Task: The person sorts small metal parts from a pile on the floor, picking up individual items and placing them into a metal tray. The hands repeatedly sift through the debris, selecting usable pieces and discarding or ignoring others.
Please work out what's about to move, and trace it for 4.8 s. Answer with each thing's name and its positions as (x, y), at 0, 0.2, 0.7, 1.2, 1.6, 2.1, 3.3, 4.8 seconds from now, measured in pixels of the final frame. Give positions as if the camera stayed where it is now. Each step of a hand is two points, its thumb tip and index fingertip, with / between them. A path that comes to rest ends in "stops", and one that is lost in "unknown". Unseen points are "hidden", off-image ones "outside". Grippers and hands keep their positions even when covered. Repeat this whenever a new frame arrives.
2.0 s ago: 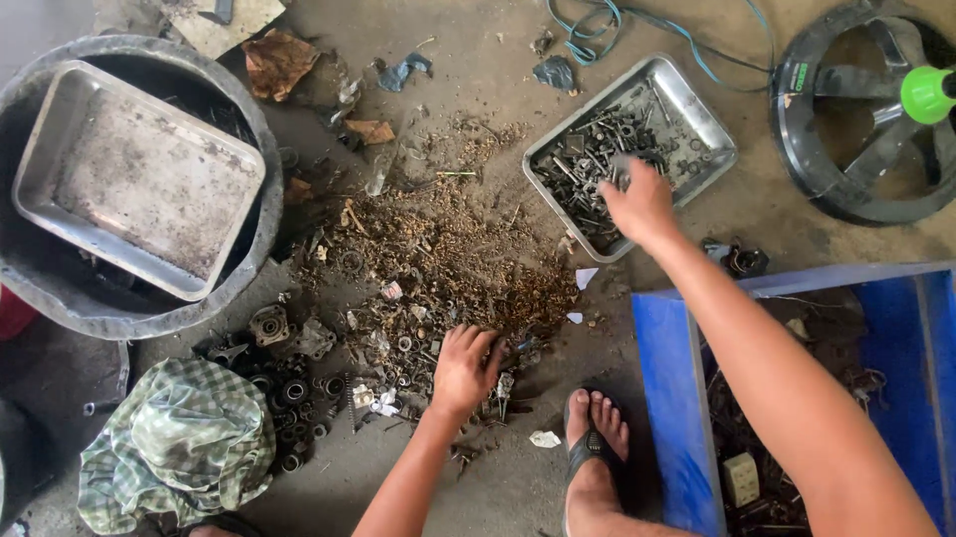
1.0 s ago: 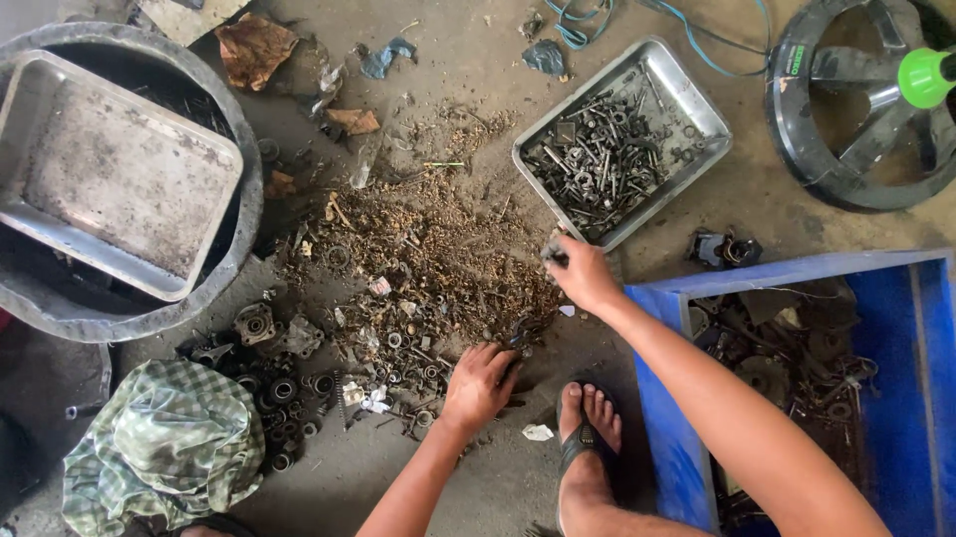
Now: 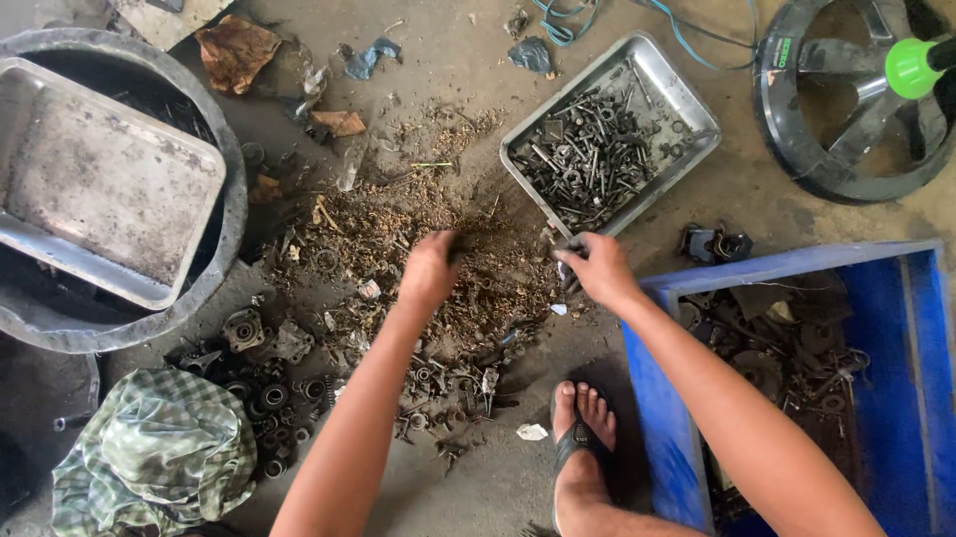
small dark magnet: (454, 246) (439, 248) (438, 254) (436, 260) (397, 258) (420, 276) hidden (507, 323)
left hand: (456, 256)/(455, 246) (448, 255)/(441, 244) (465, 286)/(478, 271) (446, 267)/(445, 241) (413, 267)/(410, 245) (418, 280)/(426, 262) (476, 264)/(474, 257) (511, 315)/(516, 304)
right hand: (558, 258)/(562, 255) (555, 261)/(557, 261) (550, 264)/(559, 265) (554, 281)/(550, 278) (522, 285)/(520, 280) (485, 254)/(479, 241) (510, 282)/(519, 278) (508, 293)/(497, 309)

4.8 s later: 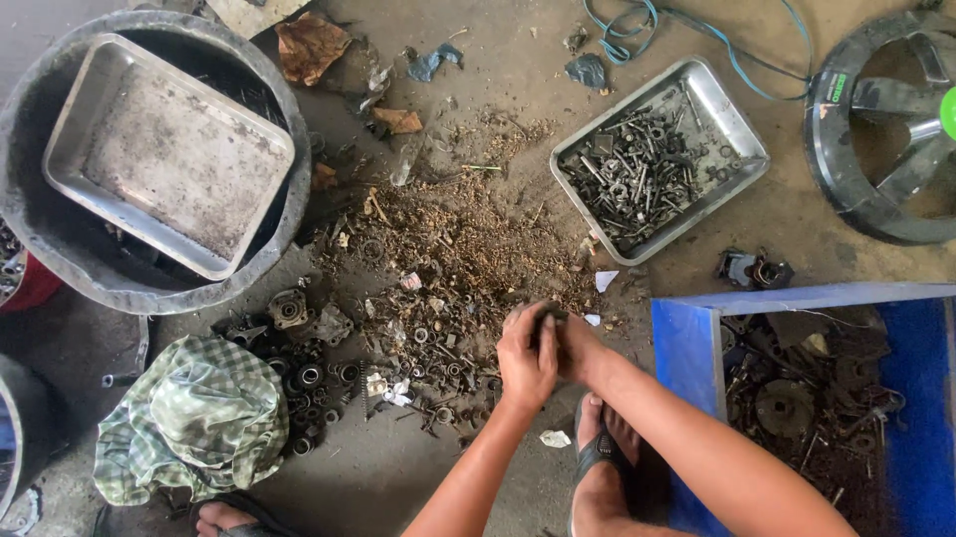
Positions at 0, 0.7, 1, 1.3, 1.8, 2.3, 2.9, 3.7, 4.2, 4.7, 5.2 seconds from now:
white paper scrap: (605, 279) (605, 279) (605, 279) (605, 279) (605, 279) (605, 279) (605, 279) (572, 263) (569, 267) stops
small dark magnet: (544, 325) (496, 298) (481, 289) (467, 281) (539, 345) (501, 342) (496, 295) (490, 237) (507, 268) (524, 299) (490, 247)
handful of small metal parts: (559, 322) (555, 326) (553, 337) (550, 344) (549, 351) (620, 222) hidden hidden hidden hidden hidden
left hand: (548, 317)/(554, 308) (466, 274)/(464, 271) (462, 279)/(466, 264) (476, 287)/(459, 275) (546, 352)/(548, 341) (516, 337)/(514, 326) (559, 345)/(568, 335) (497, 250)/(497, 234) (517, 266)/(516, 259) (538, 302)/(528, 290) (511, 256)/(497, 251)
right hand: (544, 297)/(530, 312) (546, 296)/(548, 303) (540, 312)/(545, 316) (535, 322)/(538, 325) (537, 319)/(531, 324) (620, 214)/(610, 211) (610, 276)/(617, 273) (570, 283)/(569, 274) (564, 309)/(568, 290) (568, 306)/(578, 299) (561, 285)/(562, 284)

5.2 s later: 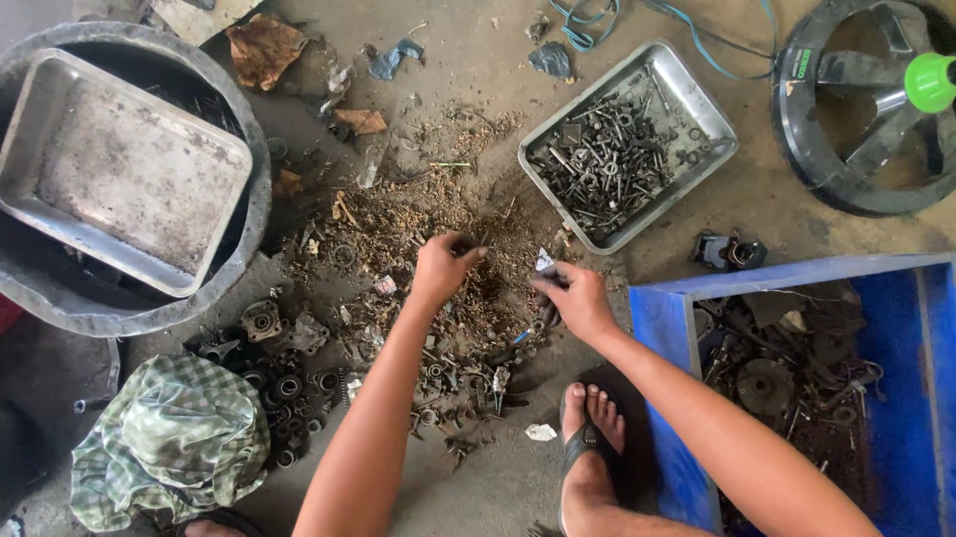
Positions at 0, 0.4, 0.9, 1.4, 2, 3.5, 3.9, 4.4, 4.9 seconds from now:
small dark magnet: (463, 246) (465, 254) (506, 316) (533, 343) (479, 341) (520, 369) hidden hidden hidden
left hand: (484, 254)/(471, 250) (485, 260)/(481, 260) (520, 322)/(510, 311) (546, 337)/(541, 319) (490, 331)/(487, 323) (531, 364)/(527, 354) (564, 366)/(563, 351) (505, 294)/(516, 285) (518, 335)/(515, 323)
right hand: (535, 280)/(537, 279) (527, 277)/(526, 269) (514, 298)/(509, 300) (511, 295)/(511, 312) (616, 177)/(642, 156) (574, 231)/(576, 224) (548, 237)/(555, 233) (555, 245)/(546, 235) (547, 248)/(542, 245)

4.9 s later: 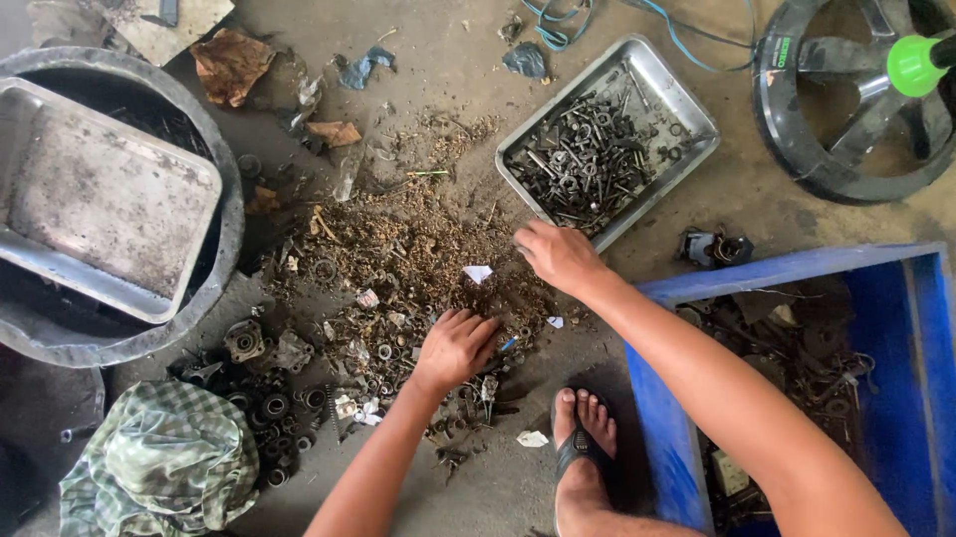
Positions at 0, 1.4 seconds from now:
left hand: (498, 335)/(495, 324) (517, 338)/(518, 322)
right hand: (525, 246)/(520, 243) (572, 188)/(580, 183)

